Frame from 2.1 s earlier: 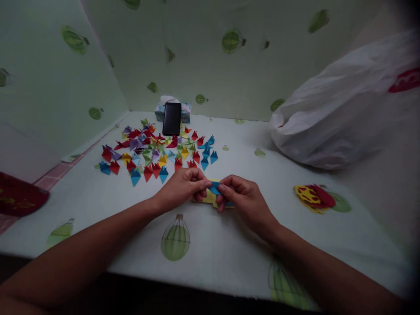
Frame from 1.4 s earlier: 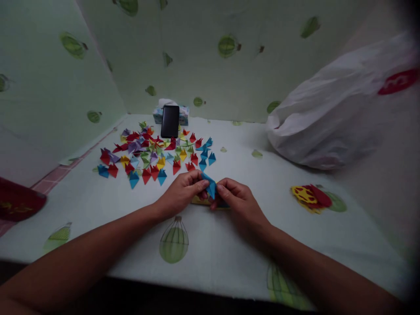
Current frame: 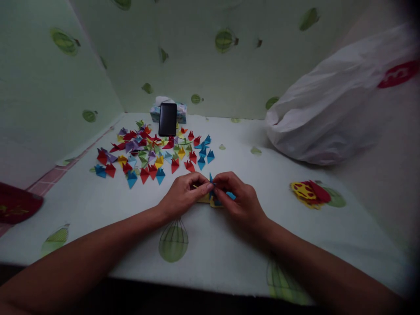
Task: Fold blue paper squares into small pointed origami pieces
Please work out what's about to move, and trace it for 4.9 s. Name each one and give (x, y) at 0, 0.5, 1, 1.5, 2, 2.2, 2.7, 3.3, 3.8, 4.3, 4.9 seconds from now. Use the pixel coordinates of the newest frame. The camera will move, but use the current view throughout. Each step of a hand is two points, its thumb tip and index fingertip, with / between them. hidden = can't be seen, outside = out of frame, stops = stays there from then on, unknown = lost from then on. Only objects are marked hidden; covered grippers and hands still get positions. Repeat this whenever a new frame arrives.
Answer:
blue folded origami piece: (212, 184) (212, 183) (213, 184) (214, 183) (210, 181) (211, 181) (209, 181) (210, 183) (214, 186) (215, 192) (211, 186)
left hand: (213, 185)/(210, 189) (210, 183)/(207, 182) (211, 185)/(207, 180) (210, 185)/(207, 184) (212, 182)/(205, 183) (211, 183)/(203, 185) (211, 182)/(204, 183) (210, 184)/(207, 184) (211, 185)/(209, 188) (212, 188)/(210, 190) (212, 191)/(206, 187)
right hand: (216, 190)/(214, 187) (213, 190)/(214, 183) (214, 186)/(219, 192) (215, 188)/(216, 187) (214, 185)/(215, 190) (208, 191)/(211, 196) (211, 187)/(212, 195) (210, 189)/(211, 187) (216, 181)/(213, 188) (213, 188)/(216, 191) (212, 188)/(217, 184)

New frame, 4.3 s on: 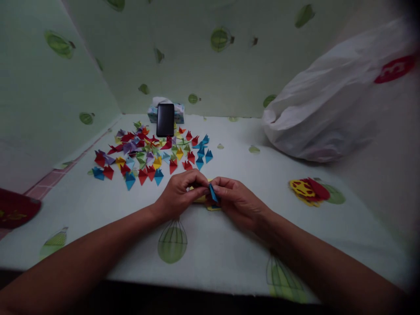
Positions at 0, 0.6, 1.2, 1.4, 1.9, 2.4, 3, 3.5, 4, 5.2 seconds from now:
blue folded origami piece: (213, 192) (209, 186) (210, 187) (209, 187) (206, 194) (207, 193) (204, 187) (205, 183) stops
left hand: (210, 188)/(208, 190) (210, 191)/(204, 187) (212, 188)/(208, 189) (211, 187)/(205, 189) (209, 183)/(205, 188) (211, 185)/(204, 190) (207, 179)/(197, 185) (207, 181)/(201, 181) (210, 187)/(204, 184) (208, 187)/(204, 186)
right hand: (211, 188)/(213, 191) (210, 188)/(215, 184) (212, 184)/(217, 184) (210, 185)/(210, 187) (207, 192)/(213, 197) (207, 190)/(213, 196) (207, 189)/(208, 197) (209, 184)/(212, 197) (211, 184)/(216, 188) (213, 182)/(220, 181)

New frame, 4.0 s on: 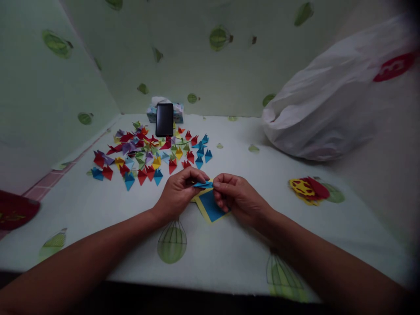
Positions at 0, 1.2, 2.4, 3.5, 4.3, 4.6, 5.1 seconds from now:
left hand: (209, 187)/(203, 184) (207, 187)/(203, 186) (207, 185)/(209, 184) (208, 187)/(208, 186) (212, 188)/(206, 181) (213, 191)/(209, 192) (213, 194)/(208, 195)

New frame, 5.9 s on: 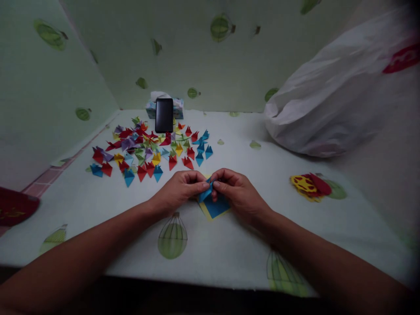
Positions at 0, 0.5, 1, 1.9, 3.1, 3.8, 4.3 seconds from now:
blue folded origami piece: (206, 190) (205, 189) (206, 187) (205, 183) (208, 178) stops
left hand: (215, 187)/(207, 189) (214, 180)/(209, 186) (215, 182)/(207, 188) (208, 184)/(205, 186) (207, 176)/(204, 169) (209, 177)/(203, 182) (207, 178)/(199, 182)

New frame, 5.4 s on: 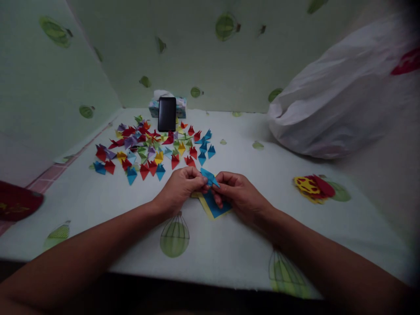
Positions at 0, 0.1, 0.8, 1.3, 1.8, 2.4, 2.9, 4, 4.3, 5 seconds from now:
left hand: (211, 178)/(200, 182) (211, 178)/(200, 180) (211, 184)/(202, 183) (214, 179)/(209, 175) (217, 183)/(207, 190) (214, 183)/(208, 190) (216, 185)/(211, 191) (210, 181)/(208, 179) (210, 178)/(207, 173) (214, 181)/(211, 176)
right hand: (210, 184)/(217, 190) (210, 184)/(217, 190) (213, 176)/(215, 186) (214, 179)/(223, 186) (213, 179)/(221, 187) (211, 181)/(217, 186) (218, 172)/(221, 190) (216, 185)/(220, 185) (217, 183)/(221, 184) (216, 179)/(219, 176)

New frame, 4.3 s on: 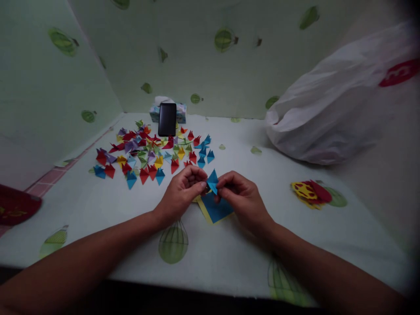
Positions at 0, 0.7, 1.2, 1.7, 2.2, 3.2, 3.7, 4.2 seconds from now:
right hand: (216, 188)/(220, 189) (214, 185)/(218, 182) (214, 185)/(220, 182) (214, 190)/(218, 186) (214, 191)/(217, 187) (215, 188)/(214, 194) (213, 190)/(213, 197) (214, 185)/(215, 186)

